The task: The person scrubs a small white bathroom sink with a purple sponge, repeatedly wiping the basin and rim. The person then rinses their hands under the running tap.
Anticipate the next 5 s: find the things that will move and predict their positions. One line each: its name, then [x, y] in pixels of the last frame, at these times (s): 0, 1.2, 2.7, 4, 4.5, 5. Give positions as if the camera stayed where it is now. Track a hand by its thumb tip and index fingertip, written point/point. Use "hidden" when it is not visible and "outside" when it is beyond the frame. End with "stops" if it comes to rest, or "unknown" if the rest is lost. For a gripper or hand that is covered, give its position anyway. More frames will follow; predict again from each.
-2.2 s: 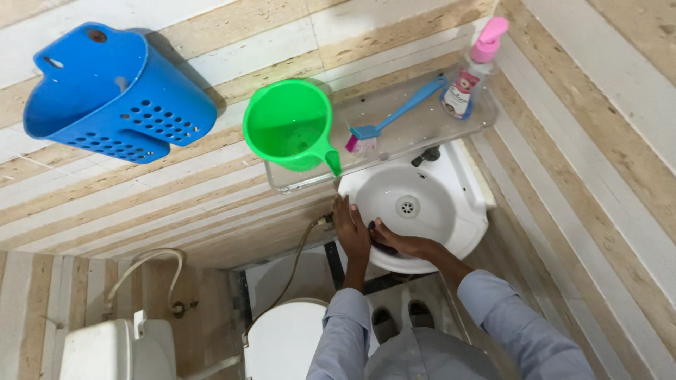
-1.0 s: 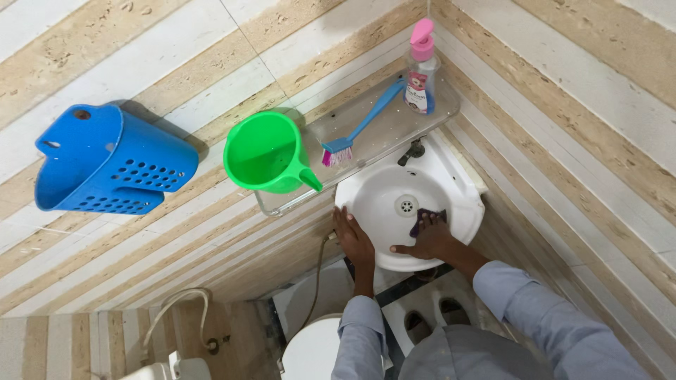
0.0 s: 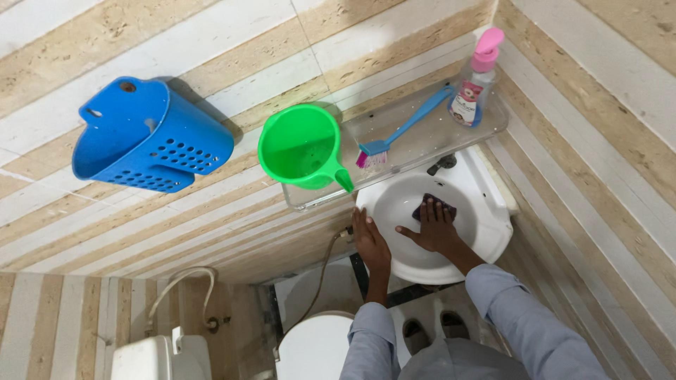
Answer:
dark purple sponge: [434, 208] [406, 235] [422, 254] [395, 261] [401, 254] [401, 262]
right hand: [399, 231]/[427, 202] [386, 256]/[391, 233] [394, 269]/[407, 254] [380, 260]/[392, 257] [372, 262]/[388, 243] [378, 275]/[392, 250]

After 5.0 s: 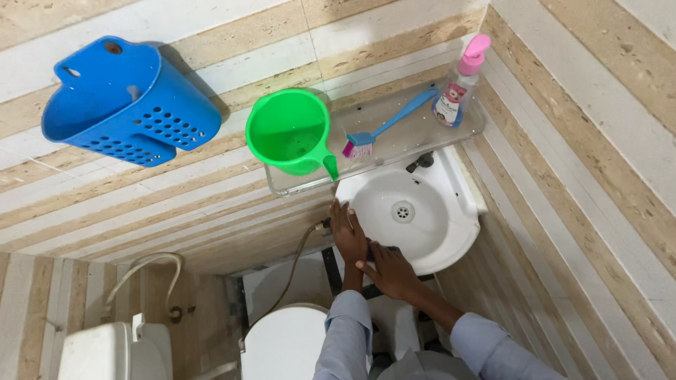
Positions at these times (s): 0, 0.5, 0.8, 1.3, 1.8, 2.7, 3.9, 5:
dark purple sponge: [382, 253] [408, 263] [422, 260] [454, 248] [463, 235] [465, 226] [465, 212] [446, 175]
right hand: [360, 265]/[374, 242] [382, 297]/[395, 252] [396, 296]/[408, 254] [420, 281]/[447, 242] [427, 260]/[461, 228] [431, 251]/[461, 218] [427, 236]/[458, 202] [417, 206]/[440, 170]

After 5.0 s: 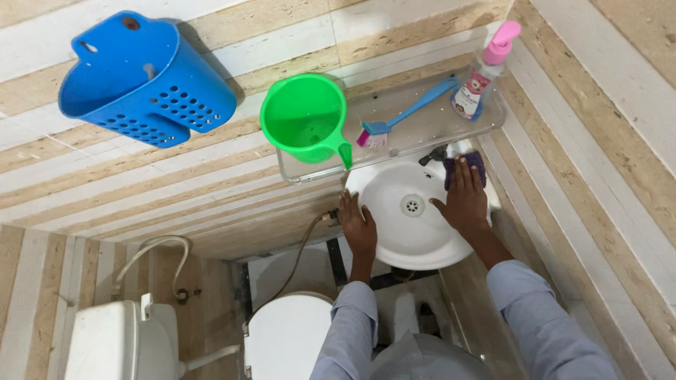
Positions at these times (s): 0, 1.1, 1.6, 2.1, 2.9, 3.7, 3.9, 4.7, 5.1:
dark purple sponge: [464, 170] [460, 154] [460, 159] [452, 170] [445, 169] [425, 164] [413, 165] [376, 175] [367, 176]
right hand: [431, 201]/[457, 164] [432, 184]/[449, 145] [429, 196]/[451, 154] [426, 201]/[448, 161] [425, 203]/[433, 163] [397, 197]/[418, 157] [389, 199]/[404, 158] [369, 203]/[366, 174] [370, 193]/[354, 174]

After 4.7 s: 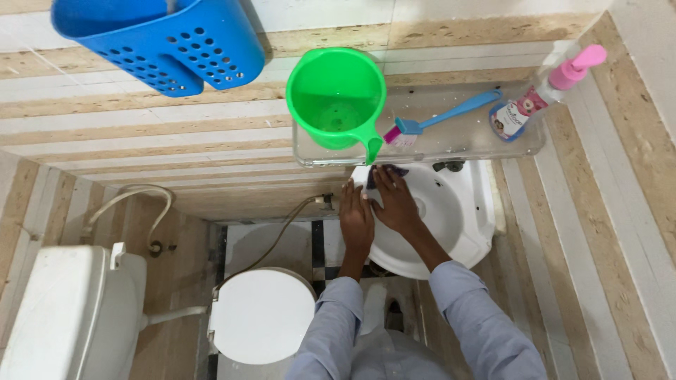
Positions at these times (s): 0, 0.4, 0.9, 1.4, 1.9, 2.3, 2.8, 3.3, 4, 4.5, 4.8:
dark purple sponge: [387, 175] [377, 174] [363, 186] [375, 234] [384, 246] [383, 247] [376, 250] [390, 260] [384, 258] [376, 257] [389, 263]
right hand: [373, 202]/[376, 171] [375, 192]/[364, 168] [364, 208]/[355, 191] [374, 228]/[366, 221] [388, 249]/[386, 247] [385, 255]/[388, 243] [371, 256]/[378, 240] [374, 272]/[394, 255] [371, 279]/[386, 258] [364, 277]/[378, 251] [374, 279]/[391, 261]

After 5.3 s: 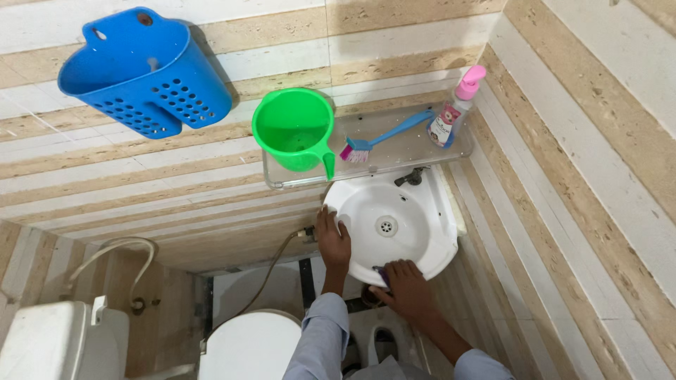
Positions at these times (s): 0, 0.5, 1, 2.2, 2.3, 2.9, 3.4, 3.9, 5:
dark purple sponge: [390, 273] [417, 260] [423, 248] [415, 261] [412, 263] [383, 266] [366, 264] [361, 260] [414, 266]
right hand: [371, 288]/[388, 266] [416, 271]/[416, 254] [420, 252]/[416, 238] [402, 269]/[409, 258] [399, 273]/[406, 261] [365, 286]/[375, 266] [348, 286]/[358, 255] [341, 288]/[355, 250] [401, 278]/[407, 262]

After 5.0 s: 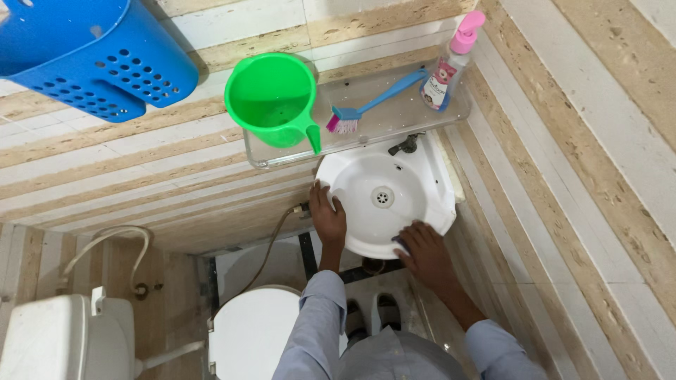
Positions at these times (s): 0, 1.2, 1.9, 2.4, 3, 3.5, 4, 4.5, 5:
dark purple sponge: [409, 237] [435, 207] [389, 236] [363, 231] [356, 230] [373, 234] [399, 233] [425, 217] [427, 204]
right hand: [396, 250]/[402, 234] [428, 225]/[435, 203] [372, 257]/[383, 229] [340, 262]/[351, 222] [333, 259]/[345, 220] [345, 260]/[357, 227] [375, 258]/[388, 231] [400, 241]/[421, 210] [400, 227]/[427, 194]

